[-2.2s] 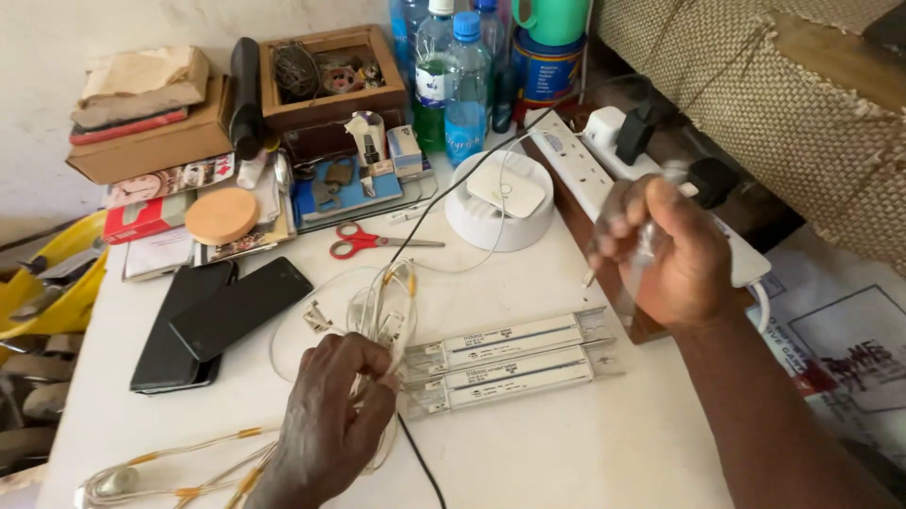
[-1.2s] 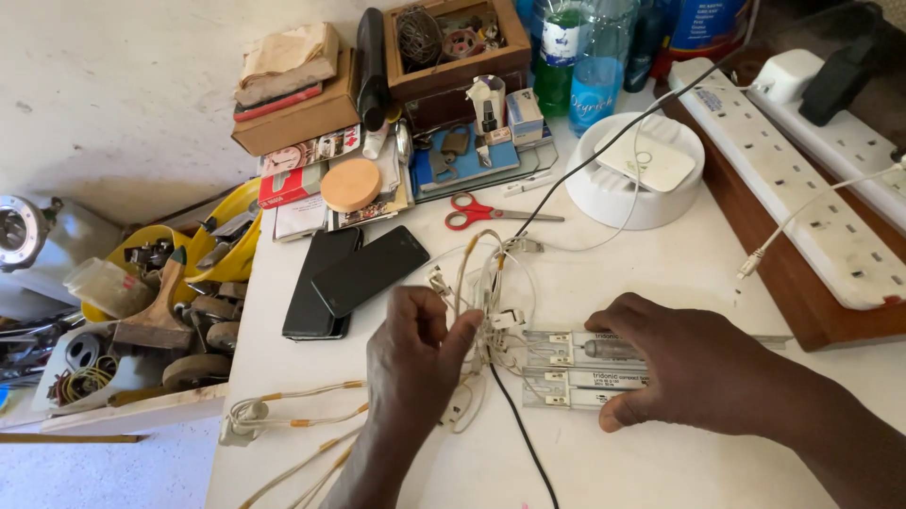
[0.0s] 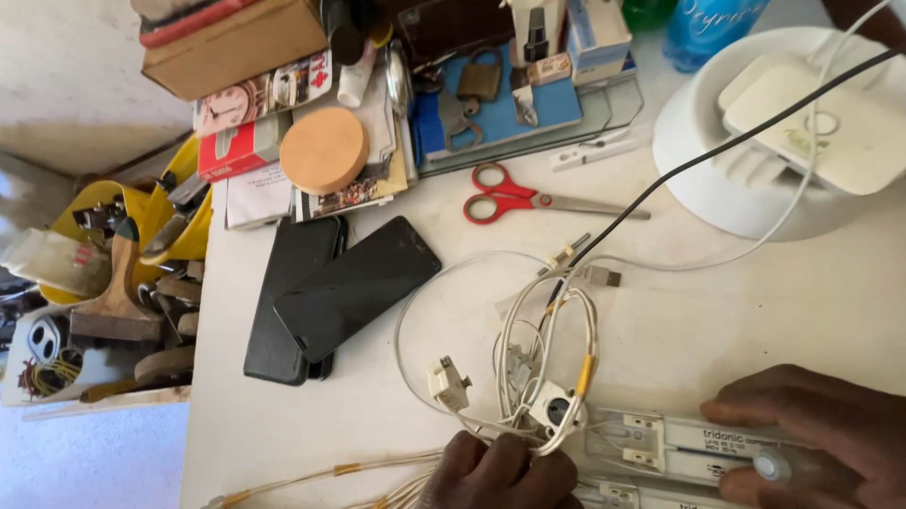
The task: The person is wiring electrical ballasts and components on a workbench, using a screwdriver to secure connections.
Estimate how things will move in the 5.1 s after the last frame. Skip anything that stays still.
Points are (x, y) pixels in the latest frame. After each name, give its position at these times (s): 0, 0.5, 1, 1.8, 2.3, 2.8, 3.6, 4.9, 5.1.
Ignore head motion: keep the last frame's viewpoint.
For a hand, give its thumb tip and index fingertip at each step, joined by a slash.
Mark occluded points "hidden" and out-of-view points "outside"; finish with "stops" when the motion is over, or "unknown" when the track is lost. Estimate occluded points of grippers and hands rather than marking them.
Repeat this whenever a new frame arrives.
clear-handled tester screwdriver: (776, 465) (721, 508) (820, 504) outside outside outside outside outside outside
white wire harness with lamp holders and yellow tape: (524, 417) (528, 407) (505, 399) (507, 428) (528, 425) (524, 422) (517, 416) (521, 403) (520, 395)
white wire harness with lamp holders and yellow tape: (507, 421) (507, 417) (478, 436) (473, 488) (495, 481) (496, 476) (496, 466) (499, 452) (497, 441)
long white lamp ballast: (665, 500) outside outside outside outside outside outside stops
long white lamp ballast: (722, 448) (677, 440) (735, 493) outside outside outside outside stops
left hand: (538, 467)/(543, 508) outside outside/(579, 472) outside/(574, 500) outside/(610, 508) outside/(586, 504) outside/(575, 504) outside/(578, 487) outside/(582, 475)
right hand: (728, 494)/(705, 411) outside/(681, 485) outside/(790, 477) outside/(856, 466) outside outside outside outside outside

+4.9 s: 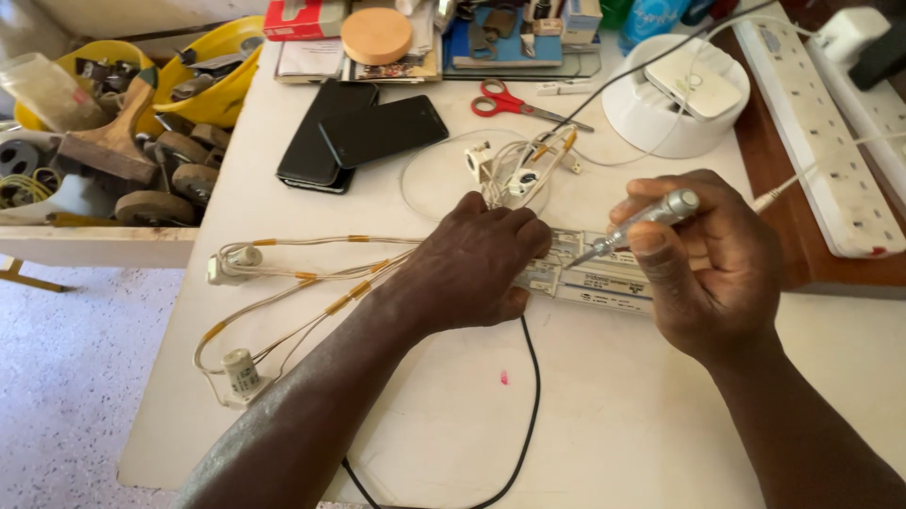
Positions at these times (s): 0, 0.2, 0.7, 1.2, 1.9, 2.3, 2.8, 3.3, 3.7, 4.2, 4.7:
clear-handled tester screwdriver: (634, 228) (629, 231) (623, 236) (650, 237) (607, 254) (592, 258) (624, 227) (593, 215) (618, 206) (632, 240) hidden
white wire harness with lamp holders and yellow tape: (507, 195) (507, 194) (512, 192) (511, 192) (482, 196) (476, 218) (486, 231) (494, 237) (361, 194) (416, 177) (544, 260)
white wire harness with lamp holders and yellow tape: (495, 198) (491, 198) (489, 199) (485, 198) (480, 193) (502, 232) (480, 253) stops
left hand: (513, 291)/(532, 255) (518, 292)/(535, 254) (522, 291)/(528, 254) (518, 291)/(534, 251) (499, 289)/(512, 247) (469, 185)/(483, 170) (489, 198)/(497, 216) (485, 209)/(464, 251) (291, 76)/(330, 95) (409, 155)/(434, 167) (535, 280)/(515, 298)
right hand: (643, 231)/(640, 193) (635, 232)/(639, 195) (618, 237)/(635, 207) (653, 224)/(654, 202) (596, 274)/(587, 251) (574, 275)/(572, 266) (598, 225)/(582, 217) (558, 241)/(558, 184) (577, 218)/(580, 187) (571, 240)/(573, 201) (548, 290)/(542, 216)

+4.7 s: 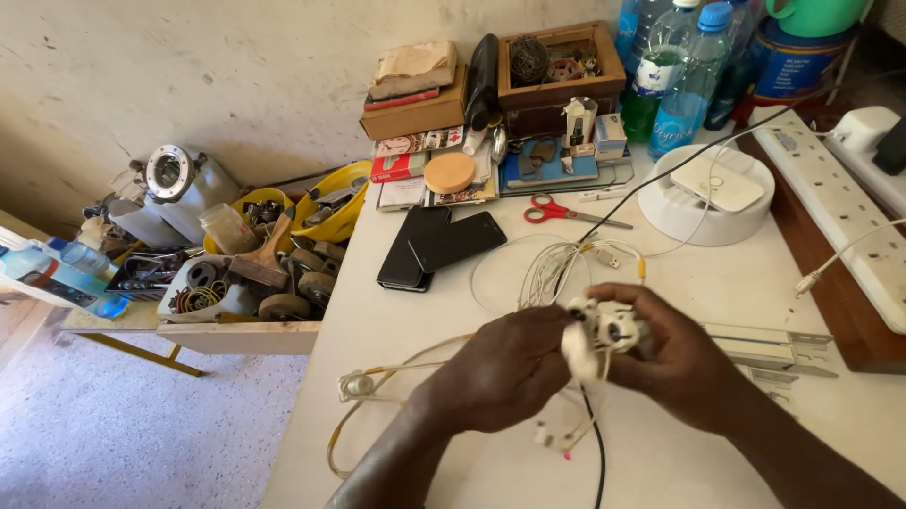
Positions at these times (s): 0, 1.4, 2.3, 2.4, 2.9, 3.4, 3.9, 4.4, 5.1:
clear-handled tester screwdriver: hidden (633, 321) (721, 273) (748, 260) (752, 249) (740, 257) (745, 259) (615, 348) (695, 282)
white wire harness with lamp holders and yellow tape: (587, 339) (558, 352) (629, 316) (668, 299) (694, 297) (718, 318) (682, 407) stops
white wire harness with lamp holders and yellow tape: (538, 294) (538, 294) (538, 294) (538, 294) (502, 407) (514, 342) (535, 275) (554, 292) (674, 308)
small white cylindrical lamp starter: (360, 383) hidden hidden hidden hidden (483, 443) (524, 403) (565, 363) (588, 454)
left hand: (568, 353)/(555, 368) (470, 267)/(426, 249) (505, 319)/(505, 326) (508, 389)/(497, 356) (441, 429)/(435, 439) (503, 308)/(508, 291) (508, 252)/(515, 241) (531, 263)/(531, 235) (593, 324)/(599, 311)
right hand: (593, 365)/(585, 303) (601, 341)/(597, 311) (676, 274)/(686, 277) (704, 249)/(705, 260) (704, 241)/(707, 283) (702, 269)/(698, 239) (702, 259)/(704, 257) (564, 381)/(583, 339) (661, 300)/(646, 297)

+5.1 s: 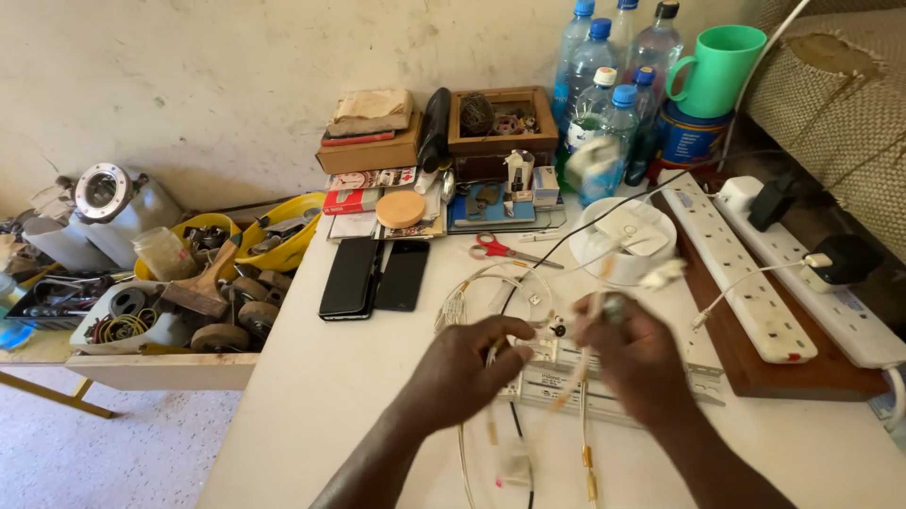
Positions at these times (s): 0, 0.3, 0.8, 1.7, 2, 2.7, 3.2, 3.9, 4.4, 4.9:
clear-handled tester screwdriver: (613, 314) (734, 304) (679, 310) (669, 328) (665, 317) (643, 300) (576, 353) (582, 357) (572, 360) (569, 363)
white wire harness with lamp holders and yellow tape: (587, 332) (722, 275) (665, 287) (652, 308) (632, 307) (571, 336) (549, 326) (518, 358) (516, 355) (511, 352)
small white cylindrical lamp starter: (515, 467) (609, 372) (555, 351) (547, 381) (543, 392) (510, 373) (509, 358) (532, 360) (532, 355) (531, 352)
left hand: (526, 349)/(533, 338) (511, 392)/(488, 365) (521, 413)/(495, 345) (569, 375)/(558, 404) (555, 371)/(583, 387) (532, 388)/(531, 368) (522, 366)/(524, 356) (533, 380)/(541, 338) (523, 370)/(540, 343) (518, 367)/(532, 337)
right hand: (586, 329)/(574, 327) (726, 250)/(725, 260) (669, 271)/(664, 274) (662, 292)/(654, 277) (661, 276)/(657, 266) (613, 288)/(616, 325) (546, 355)/(544, 340) (548, 369)/(541, 356) (529, 372)/(543, 353) (530, 376)/(539, 341)

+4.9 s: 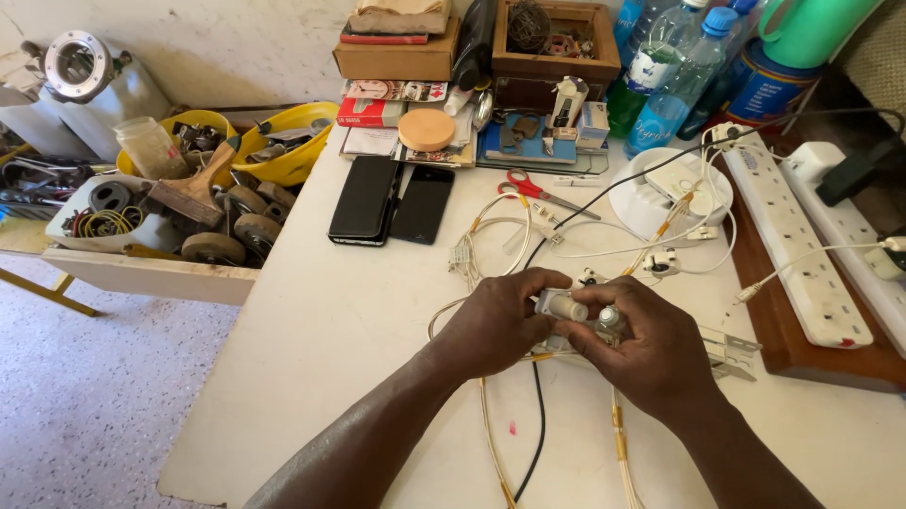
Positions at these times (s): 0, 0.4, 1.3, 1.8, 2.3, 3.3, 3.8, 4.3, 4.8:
clear-handled tester screwdriver: (610, 324) (639, 313) (622, 327) (689, 310) (689, 308) (640, 323) (644, 308) (639, 311) (632, 315)
small white cylindrical lamp starter: (568, 307) (576, 298) (579, 307) (622, 292) (627, 292) (576, 303) stops
right hand: (564, 332)/(578, 296) (587, 320)/(594, 297) (585, 315)/(580, 291) (648, 294)/(618, 270) (651, 293)/(618, 269) (588, 312)/(594, 287) (599, 307)/(596, 295) (588, 309)/(595, 294) (590, 314)/(596, 296)

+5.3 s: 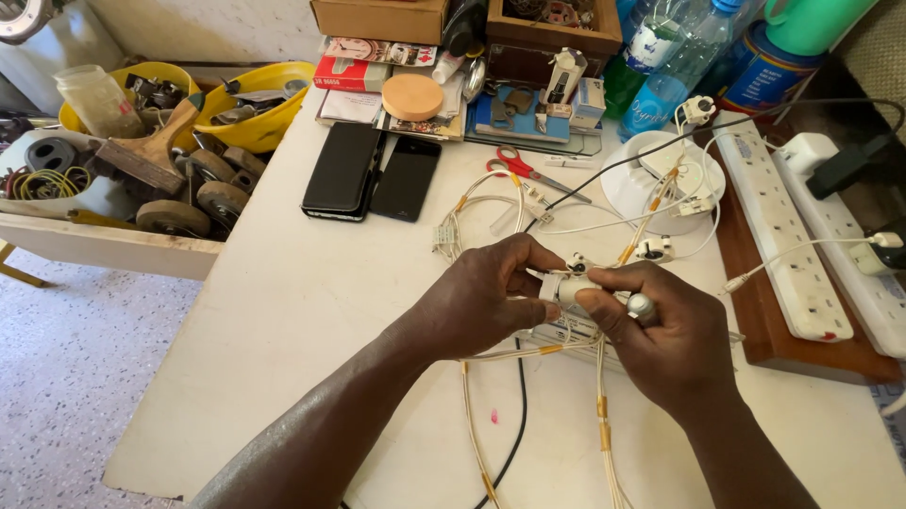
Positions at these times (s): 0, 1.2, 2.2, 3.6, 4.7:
clear-handled tester screwdriver: (640, 308) (605, 337) (621, 313) (614, 311) (641, 295)
right hand: (587, 296)/(595, 278) (573, 313)/(576, 275) (584, 299)/(596, 269) (583, 292)/(587, 268) (601, 277)/(591, 280)

